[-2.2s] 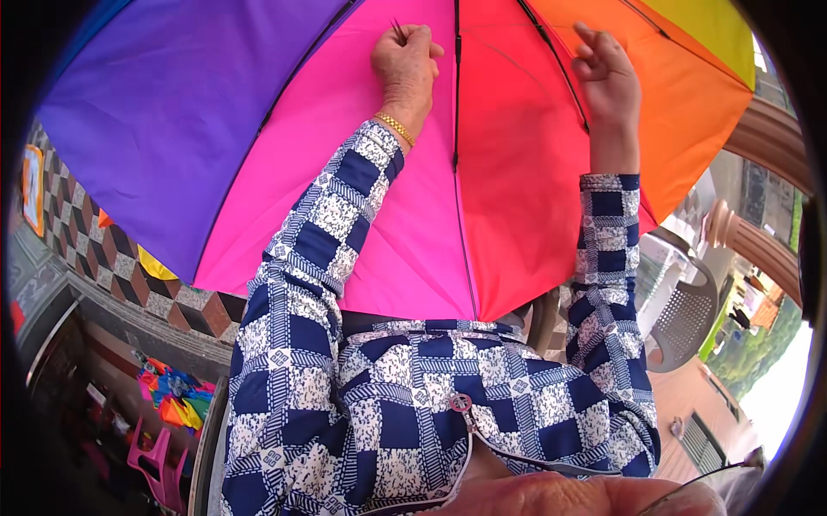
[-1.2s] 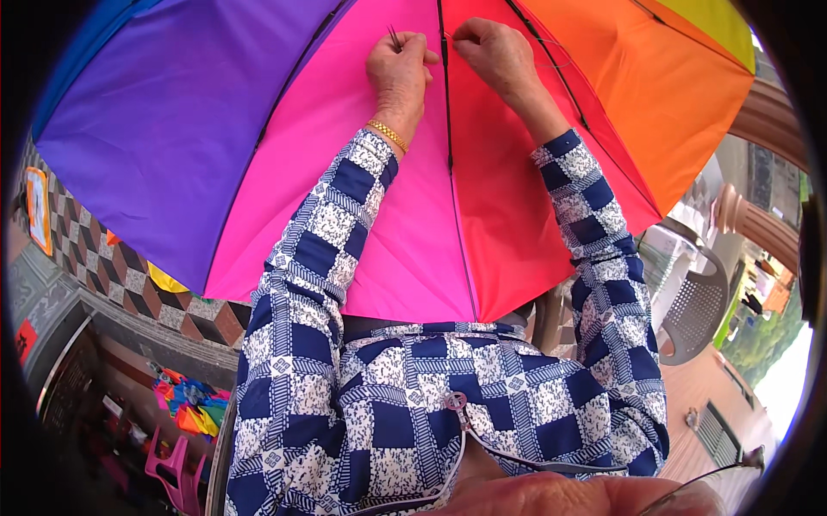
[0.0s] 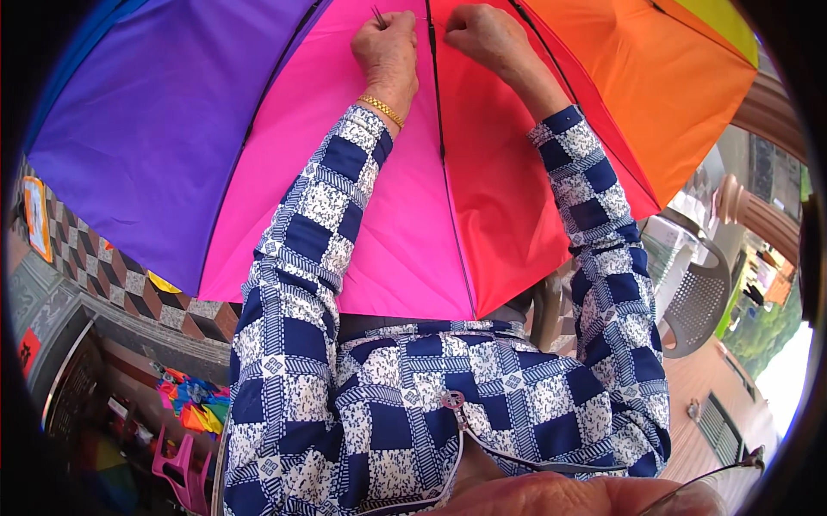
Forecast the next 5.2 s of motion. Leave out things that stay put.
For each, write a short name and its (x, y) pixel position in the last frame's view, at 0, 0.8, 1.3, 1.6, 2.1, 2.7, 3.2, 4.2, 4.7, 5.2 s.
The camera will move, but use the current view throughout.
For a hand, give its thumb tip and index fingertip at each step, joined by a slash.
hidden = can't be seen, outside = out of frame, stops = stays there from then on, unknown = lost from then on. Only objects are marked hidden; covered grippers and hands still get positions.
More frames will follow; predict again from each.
rainbow umbrella: (398, 116) (401, 116) (402, 118) (399, 122) (402, 121) (401, 117) (389, 113) (441, 104) (416, 110) (399, 120)
small black thread snips: (380, 19) (373, 26) (390, 25) (394, 17) (397, 16) (379, 23) (417, 27) outside (450, 7) (441, 25)
sewing needle with thread: (421, 18) (418, 17) (430, 16) (443, 15) (452, 15) (512, 21) (669, 85) outside (574, 49) (624, 86)
left hand: (412, 14)/(407, 21) (403, 14)/(401, 24) (415, 13)/(415, 22) (418, 10)/(421, 24) (422, 11)/(427, 23) (413, 13)/(409, 21) (430, 21)/(422, 7) outside (467, 17)/(453, 11) (444, 21)/(438, 20)
right hand: (458, 29)/(461, 26) (450, 34)/(458, 32) (445, 39)/(447, 30) (458, 23)/(475, 26) (466, 26)/(471, 30) (526, 22)/(528, 24) (701, 81)/(700, 83) (514, 11)/(511, 2) (619, 38)/(620, 36) (665, 70)/(661, 66)

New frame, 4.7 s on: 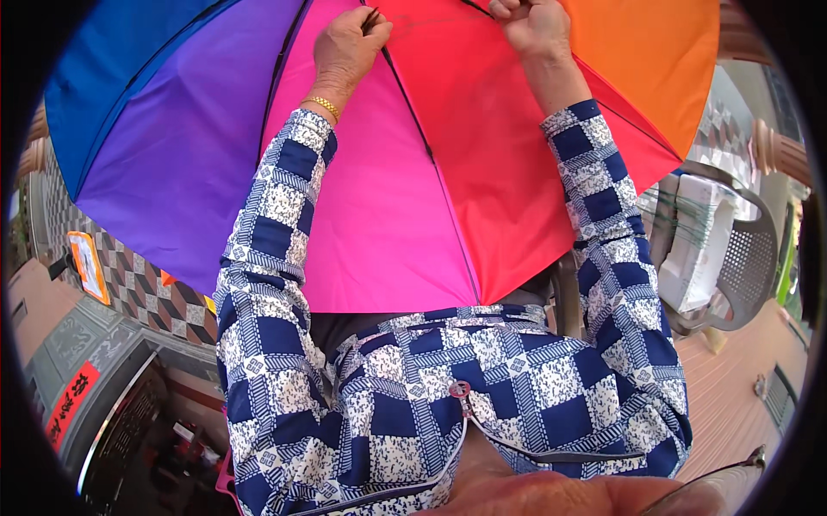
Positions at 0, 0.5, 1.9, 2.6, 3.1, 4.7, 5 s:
rainbow umbrella: (368, 116) (359, 129) (370, 134) (370, 134) (370, 134) (403, 134) (401, 131)
small black thread snips: (370, 21) (371, 38) (352, 48) (372, 57) (375, 59) (398, 35) (396, 31)
sewing needle with thread: (494, 9) (566, 24) (627, 66) hidden hidden (422, 14) (422, 10)
left hand: (386, 23)/(375, 23) (372, 34)/(367, 35) (365, 61)/(351, 65) (375, 65)/(357, 60) (371, 66)/(354, 62) (432, 33)/(424, 20) (434, 34)/(423, 18)
right hand: outside outside (680, 41)/(685, 38) unknown

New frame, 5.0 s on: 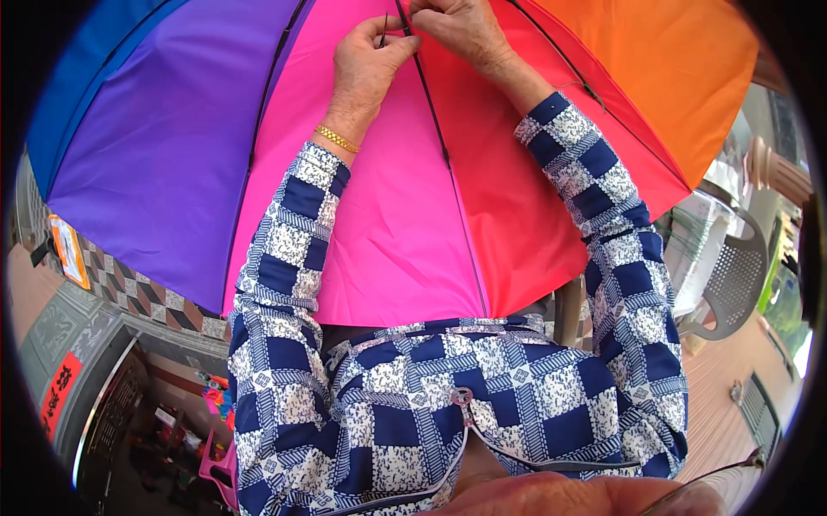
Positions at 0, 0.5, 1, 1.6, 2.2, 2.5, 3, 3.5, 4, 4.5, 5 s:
rainbow umbrella: (381, 123) (380, 122) (386, 125) (362, 105) (382, 59) (383, 53) (385, 54) (379, 47) (318, 88) (334, 62) (345, 61)
small black thread snips: (384, 34) (383, 34) (389, 35) (340, 27) (295, 89) (293, 89) (293, 89) (307, 75) (329, 69) (316, 50) (319, 46)
sewing needle with thread: (408, 15) (404, 14) (409, 17) (433, 74) (480, 169) (481, 172) (527, 125) outside outside (378, 30) (371, 31)
left hand: (417, 38)/(410, 23) (417, 35)/(409, 22) (420, 36)/(412, 23) (350, 35)/(337, 29) (298, 96)/(286, 96) (294, 95)/(282, 96) (298, 89)/(287, 89) (317, 73)/(306, 75) (340, 70)/(335, 79) (340, 42)/(347, 48) (346, 37)/(350, 42)
right hand: (418, 13)/(415, 9) (415, 13)/(410, 7) (421, 12)/(421, 8) (445, 78)/(444, 74) (490, 180)/(486, 172) (491, 184)/(488, 175) (536, 135)/(531, 127) (582, 7)/outside (572, 5)/outside (390, 27)/(382, 23) (385, 27)/(384, 29)

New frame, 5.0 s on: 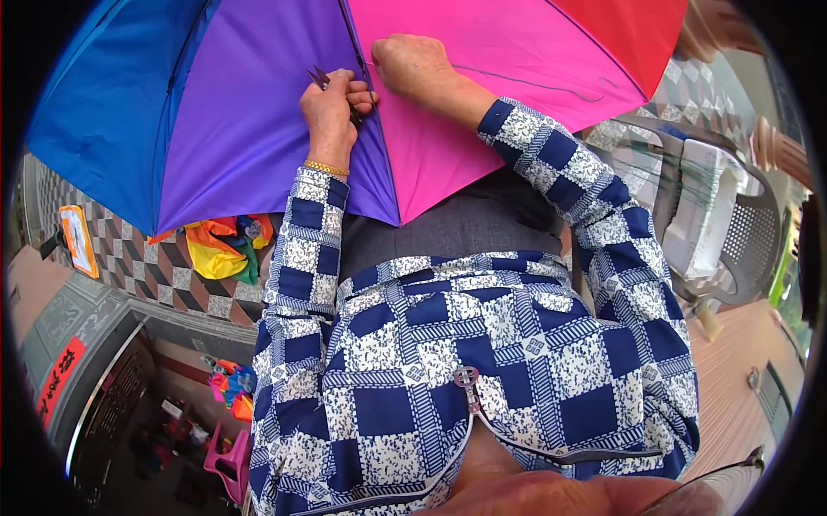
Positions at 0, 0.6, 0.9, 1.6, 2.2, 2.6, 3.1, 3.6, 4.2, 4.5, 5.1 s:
rainbow umbrella: (346, 93) (339, 99) (338, 103) (345, 104) (340, 110) (350, 108) (352, 110) (351, 107) (349, 111) (356, 113) (356, 113)
small black thread snips: (320, 80) (322, 76) (318, 74) (306, 77) (307, 92) (315, 88) (328, 81) (320, 81) (315, 90) stops
sewing needle with thread: (371, 63) (352, 62) (349, 60) (339, 64) (331, 75) (341, 70) (350, 69) (352, 57) outside (363, 54) (358, 70)
left hand: (346, 71)/(351, 75) (346, 66)/(348, 69) (344, 63)/(347, 64) (322, 65)/(327, 68) (317, 79)/(324, 81) (327, 73)/(333, 75) (339, 67)/(340, 72) (340, 70)/(342, 73) (332, 79)/(338, 80) stops
right hand: (384, 61)/(383, 60) (359, 59)/(358, 57) (357, 61)/(358, 57) (344, 75)/(357, 68) (346, 85)/(351, 80) (353, 81)/(355, 75) (353, 82)/(355, 75) (360, 56)/(362, 51) outside (378, 46)/(376, 42) (367, 66)/(365, 64)

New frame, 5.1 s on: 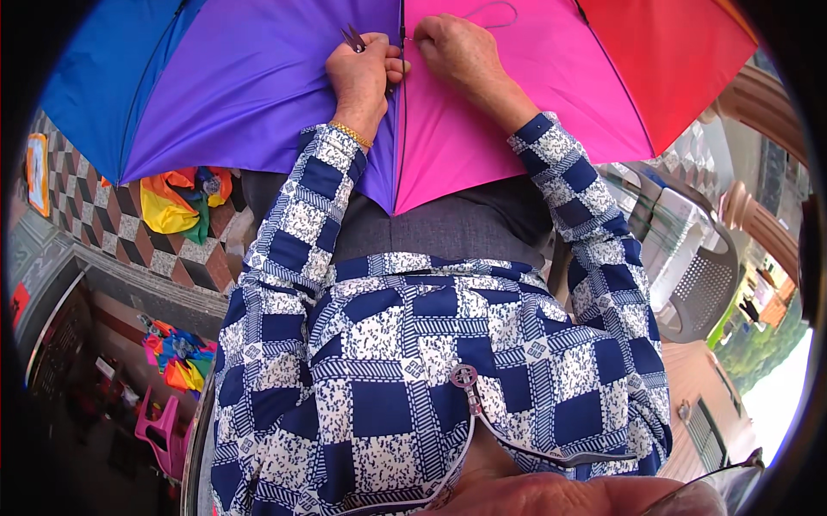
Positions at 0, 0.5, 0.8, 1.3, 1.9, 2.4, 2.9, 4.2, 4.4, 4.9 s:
rainbow umbrella: (390, 84) (394, 88) (392, 83) (392, 85) (395, 88) (393, 86) (389, 88) (407, 88) (398, 90) (406, 93)
small black thread snips: (355, 40) (369, 33) (356, 38) (352, 42) (355, 42) (361, 44) (361, 47) (395, 40) (388, 39) (387, 36)
sewing needle with thread: (411, 39) (407, 33) (399, 34) (393, 36) (396, 34) (398, 36) (395, 38) (427, 33) (421, 36) (439, 39)
left hand: (385, 37)/(388, 38) (396, 31)/(398, 37) (384, 29)/(386, 35) (378, 32)/(377, 38) (382, 33)/(383, 37) (385, 33)/(386, 38) (387, 34)/(389, 42) (418, 34)/(422, 44) (413, 35)/(417, 46) (422, 32)/(421, 41)
right hand: (423, 38)/(420, 35) (419, 33)/(420, 32) (431, 37)/(436, 32) (429, 61)/(429, 56) (420, 48)/(418, 37) (417, 55)/(416, 50) (418, 56)/(417, 50) (429, 55)/(434, 56) (429, 58)/(433, 57) (453, 42)/(451, 35)

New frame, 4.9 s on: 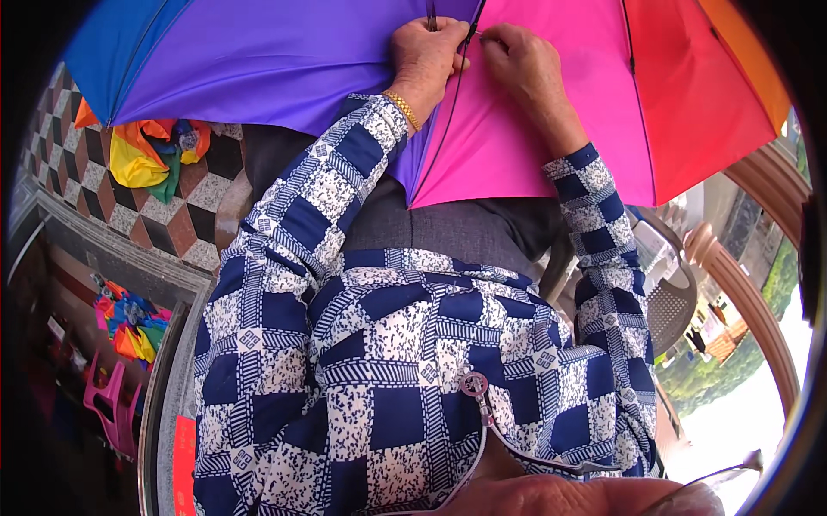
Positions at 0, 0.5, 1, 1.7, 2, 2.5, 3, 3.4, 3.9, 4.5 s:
rainbow umbrella: (432, 77) (430, 80) (434, 82) (423, 79) (422, 73) (422, 68) (422, 76) (452, 87) (442, 86) (436, 90)
small black thread snips: (432, 18) (429, 18) (433, 20) (396, 21) (392, 22) (456, 33) (445, 19) (483, 13) outside (480, 51)
sewing needle with thread: (478, 35) (474, 32) (477, 31) (649, 107) (633, 108) (584, 93) (623, 109) (493, 39) (478, 17) (604, 120)
left hand: (467, 25)/(463, 32) (464, 23)/(462, 31) (467, 25)/(464, 34) (435, 20)/(436, 26) (425, 21)/(427, 27) (465, 34)/(462, 14) (461, 29)/(452, 28) (496, 29)/(489, 33) (468, 8)/(465, 14) (483, 42)/(481, 37)
right hand: (491, 41)/(490, 34) (483, 68)/(489, 71) (485, 29)/(491, 27) (681, 103)/(679, 107) (670, 101)/(665, 101) (644, 68)/(638, 67) (660, 83)/(652, 78) (487, 47)/(479, 38) (550, 37)/(548, 36) (650, 107)/(648, 111)

